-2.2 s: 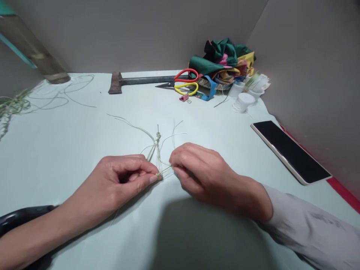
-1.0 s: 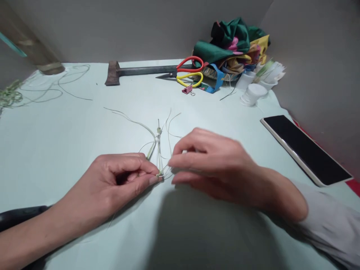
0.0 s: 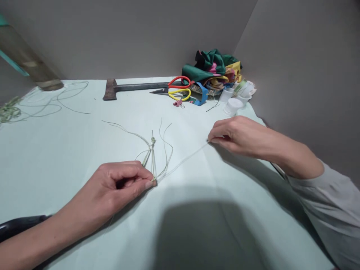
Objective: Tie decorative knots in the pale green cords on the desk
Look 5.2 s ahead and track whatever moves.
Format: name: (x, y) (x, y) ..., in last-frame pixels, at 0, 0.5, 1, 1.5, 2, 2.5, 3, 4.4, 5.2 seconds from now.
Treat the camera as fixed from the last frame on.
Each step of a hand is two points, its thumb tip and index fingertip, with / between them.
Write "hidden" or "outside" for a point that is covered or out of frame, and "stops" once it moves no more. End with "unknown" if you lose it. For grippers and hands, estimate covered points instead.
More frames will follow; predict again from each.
pale green knotted cord piece: (153, 156) (152, 156) (151, 153) (153, 151) (156, 150) (152, 151) (153, 151) (156, 147) (158, 149)
left hand: (152, 177)/(151, 192) (152, 177)/(153, 190) (145, 175)/(159, 170) (141, 175)/(135, 194) (150, 177)/(140, 189) (146, 178)/(145, 183) (150, 207)/(160, 194) (142, 142)/(147, 144) (148, 144)/(153, 150)
right hand: (211, 140)/(210, 146) (173, 163)/(181, 172) (187, 146)/(198, 155) (178, 123)/(180, 116) (167, 116)/(169, 109) (194, 155)/(199, 155) (226, 187)/(213, 203) (170, 142)/(163, 149) (171, 144)/(168, 153)

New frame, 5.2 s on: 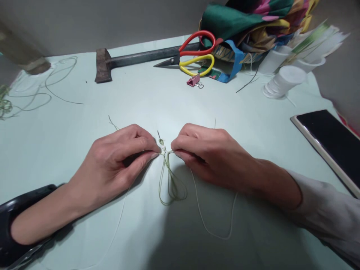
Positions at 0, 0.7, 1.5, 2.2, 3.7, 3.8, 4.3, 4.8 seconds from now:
left hand: (153, 149)/(160, 157) (143, 150)/(154, 151) (150, 151)/(161, 154) unknown
right hand: (184, 148)/(180, 159) (185, 147)/(179, 153) (186, 150)/(181, 160) (188, 151)/(180, 164) (198, 169)/(173, 162) (201, 174)/(173, 164) (220, 194)/(185, 178) (248, 231)/(203, 209)

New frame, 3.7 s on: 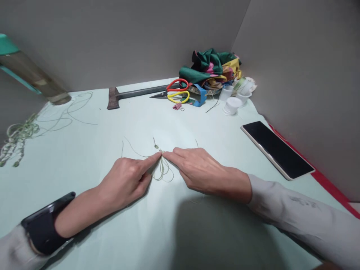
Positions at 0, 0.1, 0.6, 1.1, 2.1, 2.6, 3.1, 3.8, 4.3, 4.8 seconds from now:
left hand: (144, 170)/(164, 155) (141, 173)/(162, 153) (137, 188)/(156, 156) (134, 210)/(154, 175) (112, 254)/(139, 211) (98, 161)/(113, 152) (139, 155)/(145, 151) (140, 151)/(144, 157) (115, 170)/(119, 173) unknown
right hand: (183, 163)/(166, 162) (184, 166)/(166, 162) (197, 178)/(175, 171) (218, 201)/(188, 193) unknown

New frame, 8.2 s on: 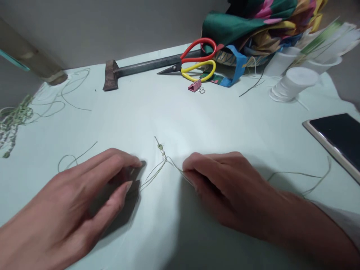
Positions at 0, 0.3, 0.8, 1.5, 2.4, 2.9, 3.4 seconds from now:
right hand: (193, 173)/(198, 188) (192, 168)/(188, 180) (196, 175)/(199, 191) (195, 183)/(207, 208) (192, 165)/(187, 177) (198, 203)/(192, 221) (207, 188)/(193, 205)

